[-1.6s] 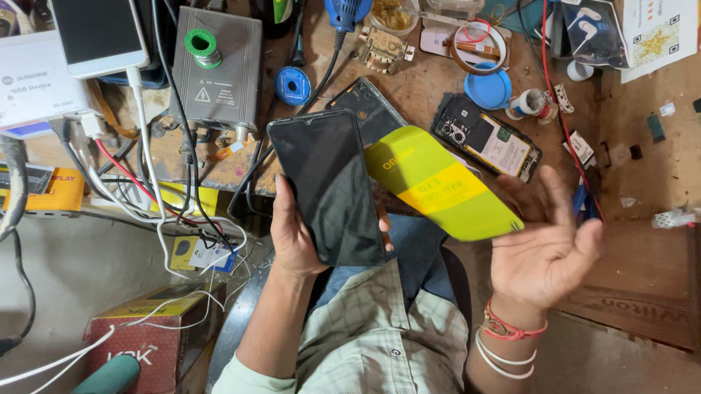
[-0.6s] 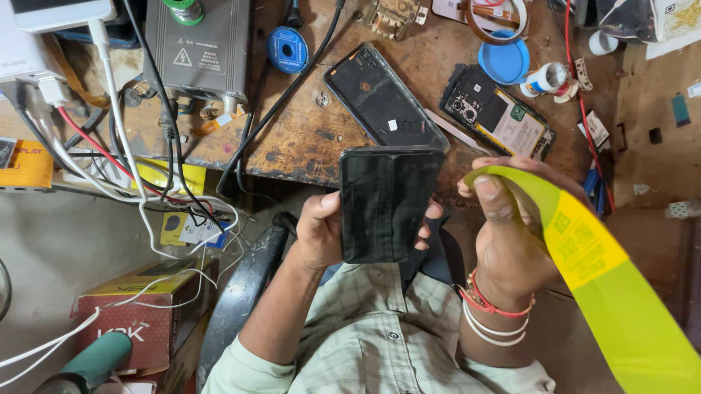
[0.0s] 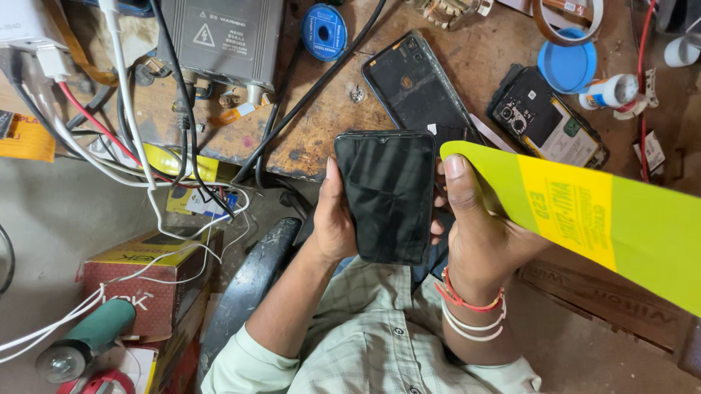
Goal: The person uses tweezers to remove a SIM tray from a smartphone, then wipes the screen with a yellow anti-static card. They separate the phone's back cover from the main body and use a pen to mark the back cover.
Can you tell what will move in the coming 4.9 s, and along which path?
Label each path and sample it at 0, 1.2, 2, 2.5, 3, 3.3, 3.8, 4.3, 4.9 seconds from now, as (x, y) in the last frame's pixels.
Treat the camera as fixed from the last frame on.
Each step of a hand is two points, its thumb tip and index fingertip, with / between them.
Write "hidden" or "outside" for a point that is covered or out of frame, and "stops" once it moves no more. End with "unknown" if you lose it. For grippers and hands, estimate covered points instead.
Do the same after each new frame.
black Tecno smartphone without back cover: (387, 197) (398, 189) (361, 172) (339, 160) (337, 158) (336, 165) (341, 195) (328, 207) (315, 223)
yellow and black anti-static card: (575, 217) (473, 247) (546, 267) (505, 292) (516, 277) (501, 303) outside outside (498, 362)
left hand: (320, 158)/(428, 164) (345, 175)/(399, 156) (289, 151)/(395, 144) (269, 148)/(347, 126) (267, 146)/(351, 124) (267, 142)/(349, 132) (260, 154)/(356, 155) (227, 168)/(340, 165) (216, 170)/(325, 171)
right hand: (458, 159)/(468, 155) (445, 155)/(467, 147) (455, 205)/(473, 198) (432, 227)/(446, 218) (440, 230)/(452, 219) (438, 247)/(450, 241) (465, 317)/(491, 304) (383, 325)/(413, 327) (484, 253)/(506, 255)

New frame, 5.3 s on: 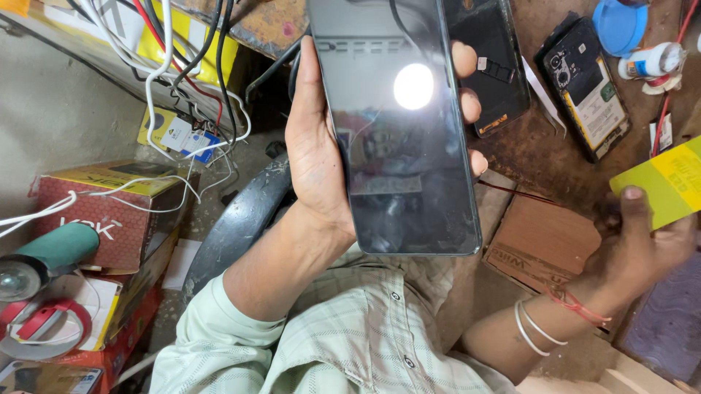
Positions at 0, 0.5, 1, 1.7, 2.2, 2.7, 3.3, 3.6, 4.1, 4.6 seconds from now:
black Tecno smartphone without back cover: (394, 118) (396, 121) (402, 132) (393, 133) (391, 132) (393, 134) (399, 137) (410, 141) (386, 121) (431, 113)
yellow and black anti-static card: (674, 181) (661, 118) stops
left hand: (300, 39)/(433, 52) (299, 45)/(440, 60) (292, 56)/(449, 83) (277, 61)/(441, 68) (282, 60)/(439, 79) (292, 57)/(436, 75) (302, 59)/(447, 83) (322, 55)/(457, 86) (313, 66)/(442, 80) (388, 81)/(467, 73)
right hand: (634, 187)/(660, 179) (606, 225)/(635, 228) (470, 261)/(505, 262) (478, 255)/(494, 252) (488, 253)/(498, 252) (486, 259)/(500, 257) (495, 250)/(506, 246) (477, 265)/(505, 263) (464, 241)/(525, 228) (429, 204)/(509, 140)

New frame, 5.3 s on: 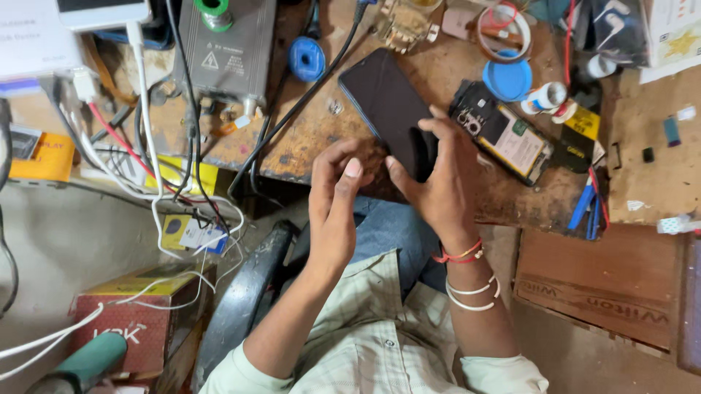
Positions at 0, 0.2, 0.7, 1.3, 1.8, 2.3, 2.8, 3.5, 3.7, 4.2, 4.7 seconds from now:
black Tecno smartphone without back cover: (389, 109) (391, 109) (398, 117) (398, 117) (398, 117) (398, 117) (398, 117) (392, 110) (397, 110) (397, 111) (404, 109)
smartphone in red-brown case: hidden hidden hidden hidden (619, 156) (633, 153) (596, 152) (603, 147) stops
left hand: (351, 167)/(354, 145) (353, 167)/(358, 146) (353, 163)/(358, 145) (353, 162)/(362, 147) (354, 162)/(364, 151) (359, 158)/(366, 148) (357, 157)/(364, 148) (355, 159)/(361, 149) (356, 158)/(362, 148) (356, 159)/(364, 148) (409, 183)/(391, 137)
right hand: (390, 160)/(425, 121) (396, 159)/(441, 117) outside outside (564, 191)/(656, 191) (587, 170)/(663, 177) (553, 170)/(624, 168) (391, 156)/(440, 98) (396, 154)/(447, 98) (400, 152)/(447, 100) (407, 150)/(451, 103)

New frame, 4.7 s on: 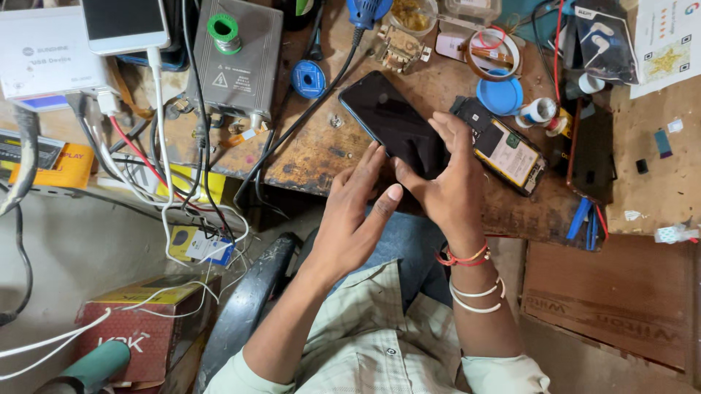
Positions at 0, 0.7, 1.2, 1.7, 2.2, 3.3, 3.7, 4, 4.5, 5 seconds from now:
black Tecno smartphone without back cover: (394, 123) (450, 126) (342, 186) (324, 181) (324, 180) (355, 187) (343, 187) (339, 189) stops
smartphone in red-brown case: (593, 151) (593, 151) (593, 151) (593, 151) (611, 161) (618, 87) (643, 85) stops
opened phone with yellow-edged battery: (501, 148) (501, 148) (501, 148) (501, 148) (501, 148) (501, 148) (501, 148) (501, 148) (490, 148) (504, 122)
round blue lid: (499, 93) (499, 93) (499, 93) (499, 93) (499, 93) (499, 93) (499, 93) (499, 93) (499, 93) (519, 82)
small white bottle with blue label: (536, 113) (536, 113) (536, 113) (536, 113) (536, 113) (536, 113) (536, 113) (536, 113) (536, 113) (546, 102)
left hand: (397, 194)/(380, 150) (370, 185)/(371, 151) (297, 167)/(374, 158) (295, 167)/(353, 147) (299, 164)/(355, 146) (318, 167)/(385, 163) (306, 182)/(368, 160) stops
right hand: (398, 162)/(438, 115) (497, 165)/(434, 137) (406, 211)/(387, 212) (556, 226)/(571, 224) (569, 204)/(584, 194) (605, 127)/(612, 114) (421, 190)/(454, 147) (455, 174)/(486, 141) (491, 177)/(500, 164) (498, 154)/(509, 139)

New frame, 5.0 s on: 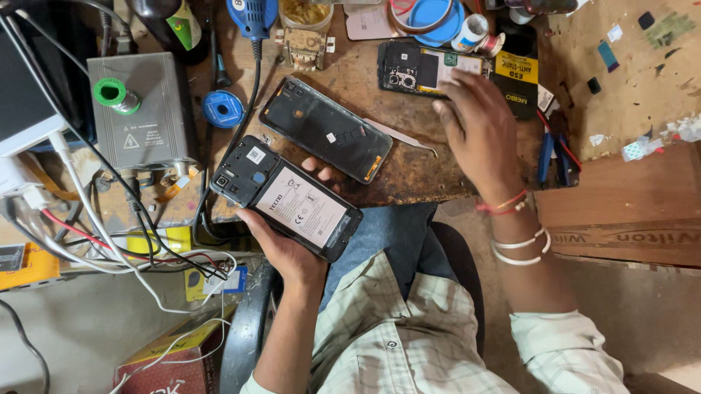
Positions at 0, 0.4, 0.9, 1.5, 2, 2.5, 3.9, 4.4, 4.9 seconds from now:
black Tecno smartphone without back cover: (286, 198) (286, 200) (282, 191) (330, 182) (334, 180) (337, 178) (332, 180) stops
black phone back cover: (325, 129) (322, 131) (331, 107) stops
metal tweezers: (400, 136) (380, 129) (415, 124) stops
teal and black pen-like screwdriver: (220, 68) (220, 68) (220, 68) (220, 68) (220, 68) (220, 68) (222, 76) (308, 133) (282, 144)
left hand: (234, 211)/(294, 164) (233, 214)/(301, 168) (243, 213)/(272, 165) (274, 194)/(251, 164) (331, 213)/(277, 160) (344, 214)/(281, 169) (318, 213)/(281, 202) (329, 219)/(287, 207) (329, 217)/(288, 206)
right hand: (434, 109)/(440, 89) (352, 187)/(366, 145) (351, 222)/(362, 164) (357, 219)/(364, 161) (362, 212)/(362, 165) (379, 200)/(397, 151) (203, 79)/(207, 67) (317, 126)/(330, 103) (283, 142)/(290, 123)

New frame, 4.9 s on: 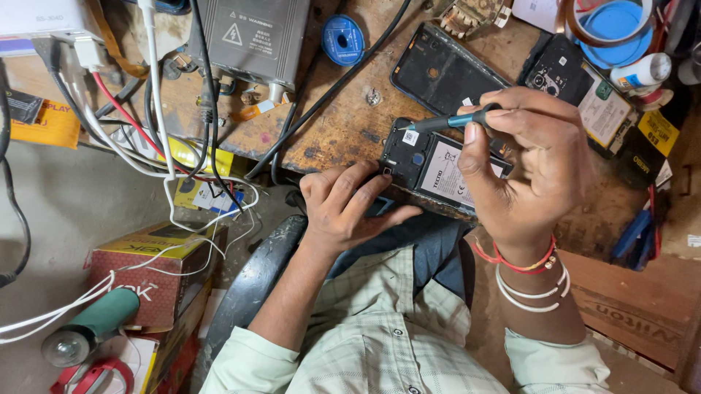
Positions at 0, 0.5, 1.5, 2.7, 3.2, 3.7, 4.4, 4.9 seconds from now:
black Tecno smartphone without back cover: (444, 167) (421, 161) (439, 162) (428, 165) (442, 162) (447, 165) (435, 163) (433, 165)
teal and black pen-like screwdriver: (449, 120) (429, 106) (436, 111) (444, 100) (440, 100) (441, 107) (455, 102) (453, 121)
right hand: (467, 125)/(500, 110) (423, 117)/(456, 87) (410, 123)/(463, 93) (427, 116)/(481, 74) (426, 122)/(478, 77) (428, 124)/(479, 86) (432, 122)/(500, 88) (431, 138)/(502, 105)

